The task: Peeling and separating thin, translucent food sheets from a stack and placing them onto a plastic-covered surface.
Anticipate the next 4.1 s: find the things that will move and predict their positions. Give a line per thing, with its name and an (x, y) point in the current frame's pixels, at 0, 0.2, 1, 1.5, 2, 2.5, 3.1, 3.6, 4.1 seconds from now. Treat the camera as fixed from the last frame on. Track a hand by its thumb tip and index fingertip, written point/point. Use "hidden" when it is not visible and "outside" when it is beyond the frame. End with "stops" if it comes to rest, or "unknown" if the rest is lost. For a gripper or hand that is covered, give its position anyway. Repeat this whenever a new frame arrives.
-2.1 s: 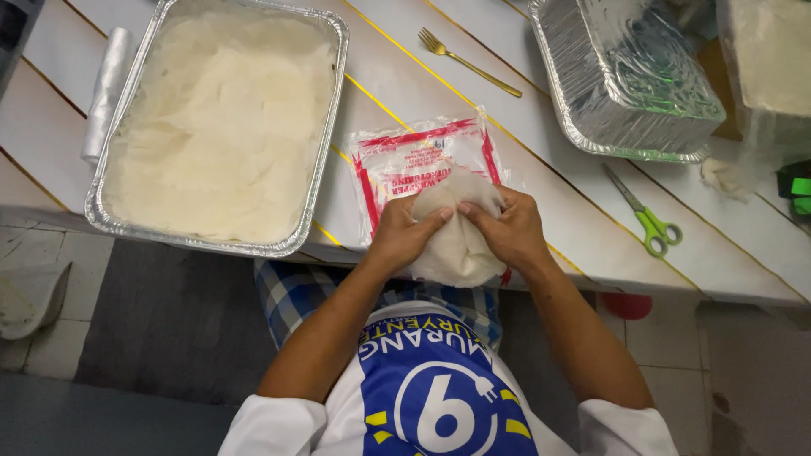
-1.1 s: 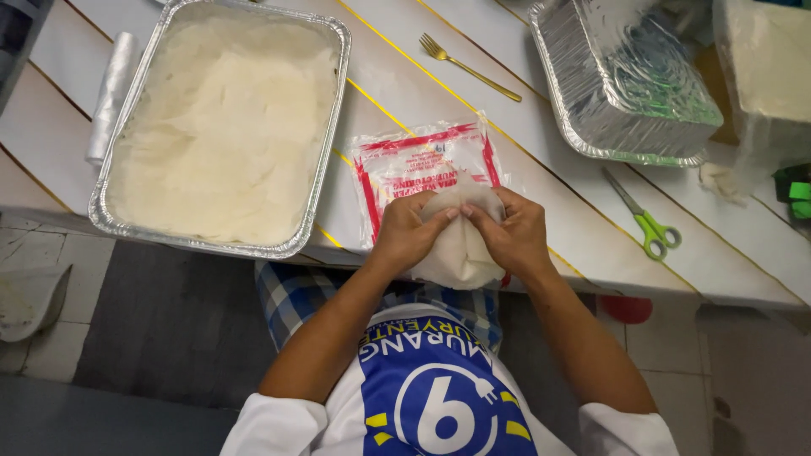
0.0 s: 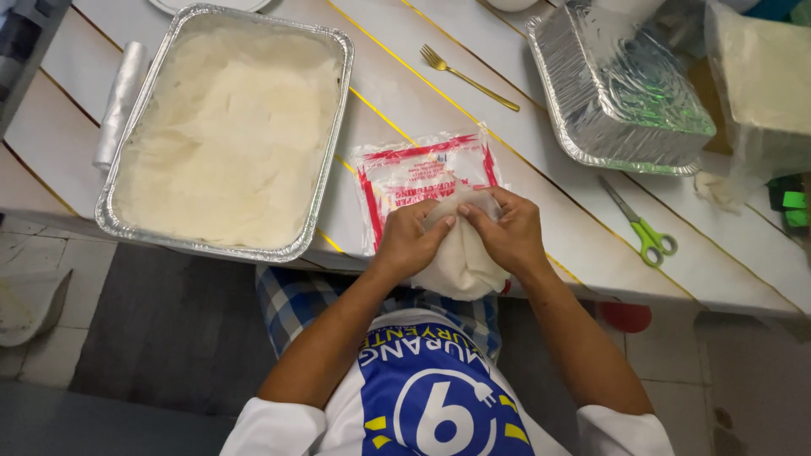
right hand: (460, 205)/(464, 200) (459, 206)/(462, 199) (461, 204)/(467, 200) (451, 219)/(461, 216) (457, 217)/(465, 218) (457, 218)/(464, 213) stops

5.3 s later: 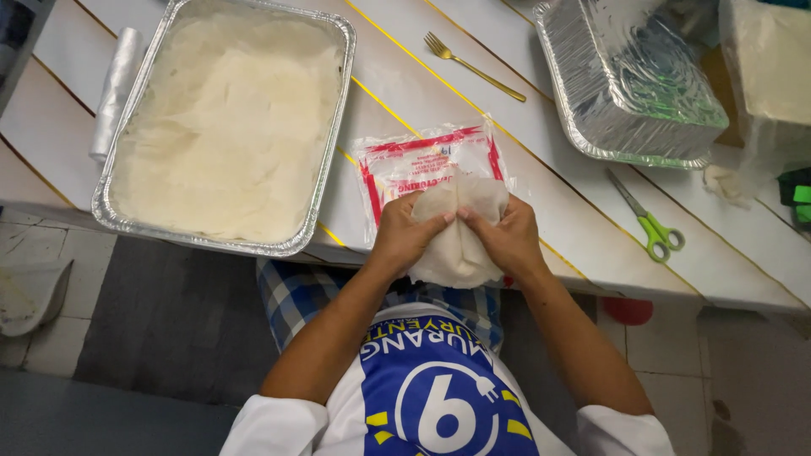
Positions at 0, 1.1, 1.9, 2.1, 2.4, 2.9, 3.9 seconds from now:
thin translucent cream wrapper sheet: (457, 229) (453, 218) (449, 214) (448, 213) (447, 211) (448, 209) (454, 217)
left hand: (453, 215)/(444, 208) (447, 197)/(434, 187) (440, 213)/(426, 195) (438, 209)/(424, 194) (437, 208)/(424, 194) (441, 216)/(425, 200) (452, 176)/(448, 173)
right hand: (454, 210)/(468, 209) (457, 214)/(472, 207) (455, 221)/(468, 212) (457, 220)/(468, 209) (457, 218)/(466, 208) (463, 213)/(475, 204) (462, 212)/(478, 196)

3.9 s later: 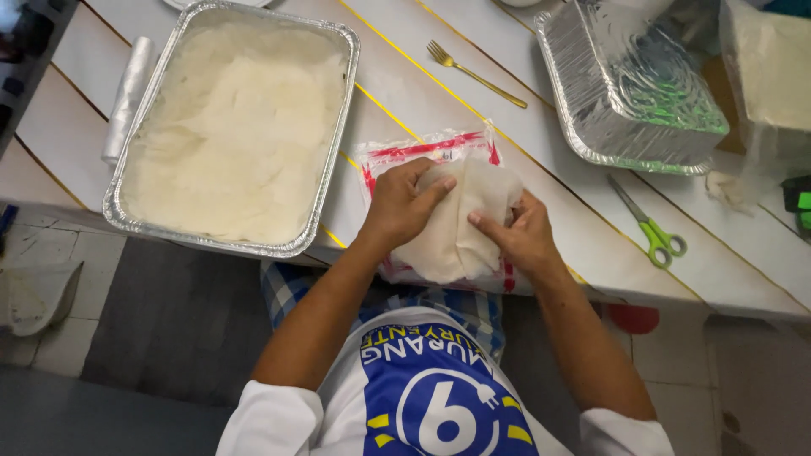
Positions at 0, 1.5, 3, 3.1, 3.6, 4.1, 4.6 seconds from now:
thin translucent cream wrapper sheet: (454, 220) (454, 223) (455, 229) (456, 229) (456, 214) (456, 209) (463, 204)
left hand: (452, 180)/(447, 176) (442, 185)/(442, 190) (447, 182)/(443, 187) (444, 181)/(443, 186) (419, 172)/(416, 178) (420, 183)/(414, 188) (447, 175)/(438, 172)
right hand: (461, 215)/(478, 199) (468, 207)/(482, 196) (481, 189)/(482, 198) (479, 187)/(481, 197) (502, 184)/(506, 193) (498, 183)/(504, 193) (515, 188)/(519, 184)

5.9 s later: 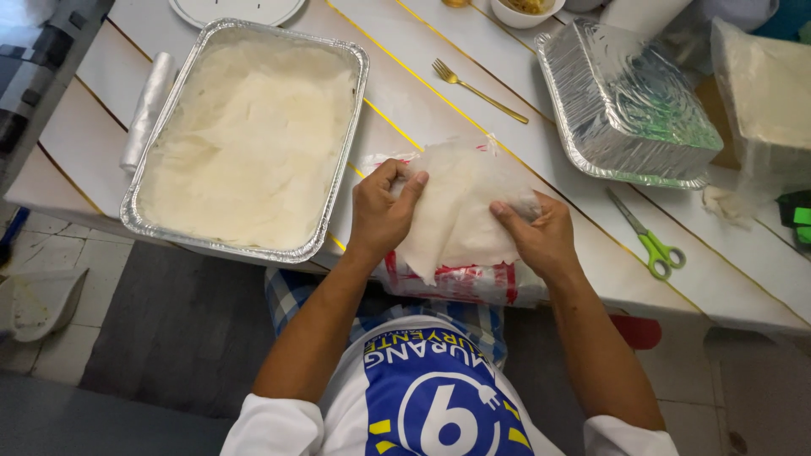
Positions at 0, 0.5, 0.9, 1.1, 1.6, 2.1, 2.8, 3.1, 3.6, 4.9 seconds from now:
thin translucent cream wrapper sheet: (456, 209) (456, 211) (482, 201) (468, 210) (452, 204) (446, 205) (438, 204) (437, 213) (438, 213) (373, 195)
left hand: (421, 175)/(413, 185) (447, 179)/(436, 173) (473, 195)/(468, 189) (463, 194)/(456, 187) (446, 182)/(439, 185) (439, 174)/(437, 176) (436, 177)/(425, 176) (454, 178)/(445, 174) (438, 174)/(433, 176) (340, 158)/(337, 167)
right hand: (494, 205)/(501, 220) (474, 215)/(482, 217) (480, 200)/(509, 215) (478, 204)/(491, 218) (477, 209)/(481, 215) (468, 219)/(472, 212) (471, 217)/(475, 211) (468, 216)/(471, 213) (485, 196)/(485, 204) (499, 191)/(502, 188)

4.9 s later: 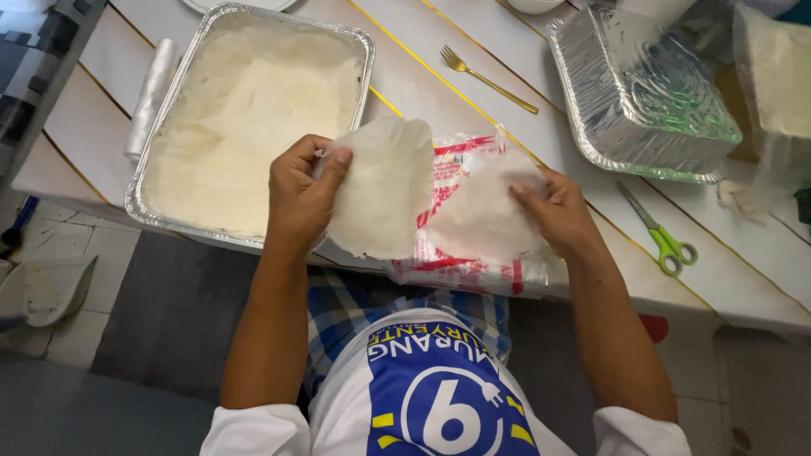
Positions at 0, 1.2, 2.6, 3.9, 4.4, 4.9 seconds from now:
thin translucent cream wrapper sheet: (379, 189) (344, 204) (455, 180) (473, 211) (486, 193) (485, 194)
thin translucent whitish wrapper sheet: (488, 213) (448, 194) (442, 188) stops
left hand: (346, 150)/(343, 160) (315, 173)/(313, 182) (442, 153)/(459, 149) (449, 184)/(437, 156) (474, 239)/(457, 198) (455, 223)/(454, 215)
right hand: (508, 186)/(511, 183) (436, 227)/(414, 211) (452, 240)/(481, 189) (499, 198)/(500, 170) (515, 173)/(526, 146) (511, 169)/(525, 137)

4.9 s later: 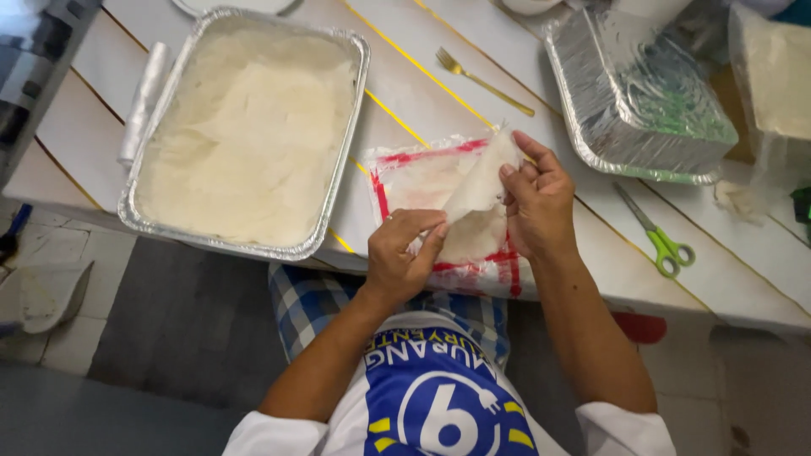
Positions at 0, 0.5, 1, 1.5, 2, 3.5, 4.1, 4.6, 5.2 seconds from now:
thin translucent cream wrapper sheet: (479, 198) (473, 190) (440, 196) (435, 194) (433, 195) (424, 194) (435, 192) stops
left hand: (448, 227)/(447, 219) (455, 227)/(451, 214) (435, 215)/(430, 191) (397, 208)/(406, 196) (402, 224)/(397, 201) (410, 242)/(385, 216) (431, 232)/(434, 222) (439, 226)/(438, 219) (458, 238)/(456, 223)
right hand: (505, 172)/(519, 140) (474, 180)/(492, 150) (444, 178)/(444, 152) (430, 256)/(436, 228) (424, 246)/(423, 242) (434, 226)/(426, 225) (452, 223)/(461, 212) (492, 237)/(529, 221) (464, 239)/(502, 197)

